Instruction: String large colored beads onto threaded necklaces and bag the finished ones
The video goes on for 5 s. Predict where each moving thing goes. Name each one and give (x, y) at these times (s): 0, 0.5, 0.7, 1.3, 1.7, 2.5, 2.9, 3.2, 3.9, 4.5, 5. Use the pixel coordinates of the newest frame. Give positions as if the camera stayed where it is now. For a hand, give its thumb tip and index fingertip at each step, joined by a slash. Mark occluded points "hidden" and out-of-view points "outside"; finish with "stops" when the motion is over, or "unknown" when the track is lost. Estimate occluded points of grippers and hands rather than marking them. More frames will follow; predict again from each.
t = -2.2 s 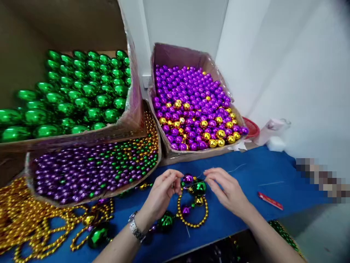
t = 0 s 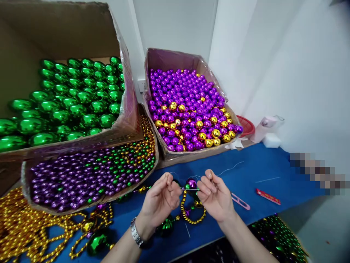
green, purple and gold bead necklace: (185, 206) (184, 206) (185, 207) (186, 208) (196, 203) (200, 200) (197, 203) (197, 206) (196, 205) (195, 196) (196, 203)
pink thread snips: (240, 201) (240, 201) (240, 201) (240, 201) (238, 197) (236, 194) (216, 188) (208, 186) (210, 182) (233, 185) (233, 185)
red lighter: (268, 197) (268, 197) (268, 197) (268, 197) (268, 197) (268, 197) (268, 197) (268, 197) (268, 197) (263, 190) (221, 179)
left hand: (170, 177)/(169, 185) (170, 188)/(166, 198) (173, 179)/(174, 188) (181, 165)/(185, 169) (208, 200)/(205, 178) (201, 189)/(200, 178) (203, 196)/(202, 176) (203, 199)/(203, 178) (202, 196)/(203, 176) (195, 184)/(193, 166) (199, 192)/(198, 169)
right hand: (211, 173)/(210, 181) (207, 180)/(210, 189) (195, 195)/(192, 185) (190, 192)/(186, 194) (198, 172)/(196, 181) (237, 199)/(235, 192) (219, 190)/(212, 190) (208, 191)/(201, 191) (213, 188)/(206, 187) (264, 194)/(262, 187) (223, 183)/(218, 181)

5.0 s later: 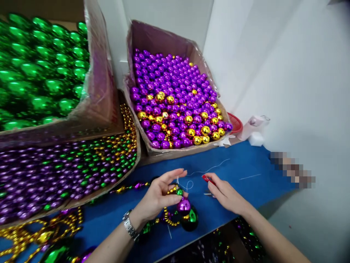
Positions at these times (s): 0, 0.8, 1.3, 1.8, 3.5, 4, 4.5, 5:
green, purple and gold bead necklace: (178, 210) (176, 218) (176, 219) (177, 216) hidden hidden hidden hidden
red lighter: (207, 179) (187, 184) (189, 186) (196, 185) (217, 187) stops
short white thread offcut: (178, 180) (179, 183) (180, 183) (180, 179) hidden hidden hidden (182, 157)
left hand: (182, 198)/(183, 171) (183, 206)/(184, 174) (184, 208)/(184, 173) (186, 203)/(185, 170) unknown
right hand: (209, 184)/(204, 181) (186, 183)/(189, 192) (185, 187)/(186, 192) (193, 186)/(192, 186) unknown

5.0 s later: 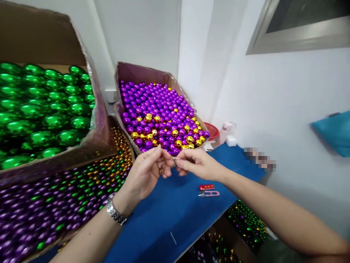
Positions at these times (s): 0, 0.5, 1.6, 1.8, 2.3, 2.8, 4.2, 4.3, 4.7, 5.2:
short white thread offcut: (173, 159) (167, 214) outside outside outside outside (143, 220) (137, 222) (134, 231) (134, 236)
left hand: (163, 152)/(172, 157) (155, 223)/(160, 230) outside outside outside outside (128, 224)/(131, 228) (130, 226)/(133, 229) (132, 226)/(135, 233) (132, 228)/(136, 232)
right hand: (176, 165)/(175, 167) (176, 189)/(177, 191) (111, 241)/(109, 245) (104, 246)/(104, 248) (98, 255)/(102, 245) (93, 249)/(95, 239) (144, 227)/(138, 223) (139, 231)/(133, 221) (140, 235)/(126, 231) (143, 240)/(131, 232)

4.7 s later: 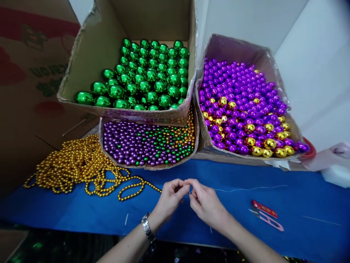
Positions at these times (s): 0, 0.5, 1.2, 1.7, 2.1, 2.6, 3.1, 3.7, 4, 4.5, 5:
short gold bead strand: (137, 188) (136, 188) (137, 187) (137, 187) (137, 187) (139, 189) (179, 205) (168, 219) (168, 219) (171, 224) (172, 224)
long piled gold bead string: (74, 164) (74, 164) (74, 164) (74, 164) (74, 164) (74, 164) (77, 165) (85, 164) (85, 163) (80, 166) (81, 166)
short white thread offcut: (190, 191) (190, 195) (187, 183) (183, 181) (205, 168) (198, 173) hidden hidden hidden hidden hidden
left hand: (191, 186)/(190, 192) (191, 187)/(191, 193) (191, 191)/(190, 197) (190, 189)/(193, 195) (189, 185)/(190, 193) (183, 185)/(186, 189) (153, 208)/(156, 209) (127, 218)/(128, 218) (127, 216)/(129, 216) (124, 216)/(124, 219) (127, 217)/(126, 220)
right hand: (193, 196)/(184, 186) (196, 203)/(189, 190) (193, 183)/(186, 180) (192, 189)/(187, 189) (202, 174)/(199, 177) (199, 179)/(196, 172) (217, 205)/(216, 207) (216, 219)/(219, 226) (215, 218)/(218, 226) (215, 223)/(219, 231) (215, 225)/(219, 231)

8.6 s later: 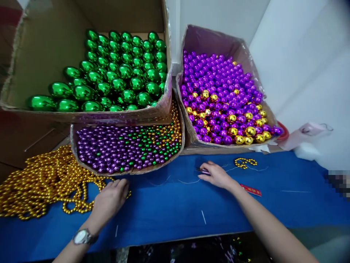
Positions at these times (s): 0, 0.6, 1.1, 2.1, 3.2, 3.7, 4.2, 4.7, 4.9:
pink thread snips: (205, 172) (216, 223) (289, 251) (307, 237) (278, 203) (260, 201) stops
short gold bead strand: (244, 163) (244, 165) (240, 166) (243, 169) (257, 166) (227, 168) (219, 171) stops
long piled gold bead string: (46, 183) (146, 169) stops
long thin beading needle: (294, 191) (294, 191) (294, 191) (294, 191) (294, 191) (302, 185) (236, 167) (213, 179) (213, 180)
left hand: (127, 186)/(126, 187) (209, 179)/(215, 179) (250, 223)/(249, 226) (267, 225)/(268, 230) (235, 161)/(233, 162) (211, 164)/(207, 165) (218, 175)/(218, 178) (213, 178)/(215, 176) (213, 178)/(215, 176)
right hand: (199, 176)/(201, 170) (205, 238)/(201, 226) outside (297, 246)/(289, 239) (269, 207)/(265, 199) (273, 185)/(272, 179) (248, 175)/(243, 171) (226, 187)/(219, 187) (226, 187)/(219, 189)

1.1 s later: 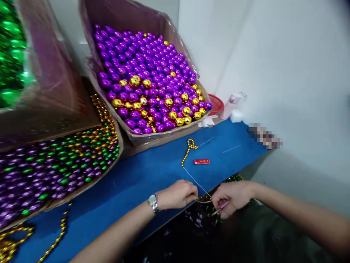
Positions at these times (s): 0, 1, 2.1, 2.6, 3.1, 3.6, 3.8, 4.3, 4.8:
pink thread snips: (221, 207) (235, 186) (216, 169) (205, 174) stops
short gold bead strand: (189, 149) (194, 150) (195, 145) (169, 158) (164, 163) (163, 164) (163, 164) (163, 164) (166, 163)
long thin beading needle: (231, 149) (231, 149) (231, 149) (236, 145) (187, 150) (163, 173) (162, 173) (162, 175) (158, 176)
left hand: (197, 197)/(197, 200) (213, 190)/(215, 194) (171, 149)/(172, 150) (148, 161)/(148, 162) (156, 170)/(161, 172) (151, 176)/(156, 171) (151, 176)/(156, 171) (152, 175)/(157, 171) (143, 170)/(154, 167)
right hand: (227, 221)/(223, 215) (233, 194)/(230, 191) (214, 174)/(212, 168) (217, 154)/(216, 150) (193, 156)/(189, 153) (166, 178)/(161, 181) (166, 179)/(161, 183) (165, 179)/(161, 185) (163, 180)/(158, 184)

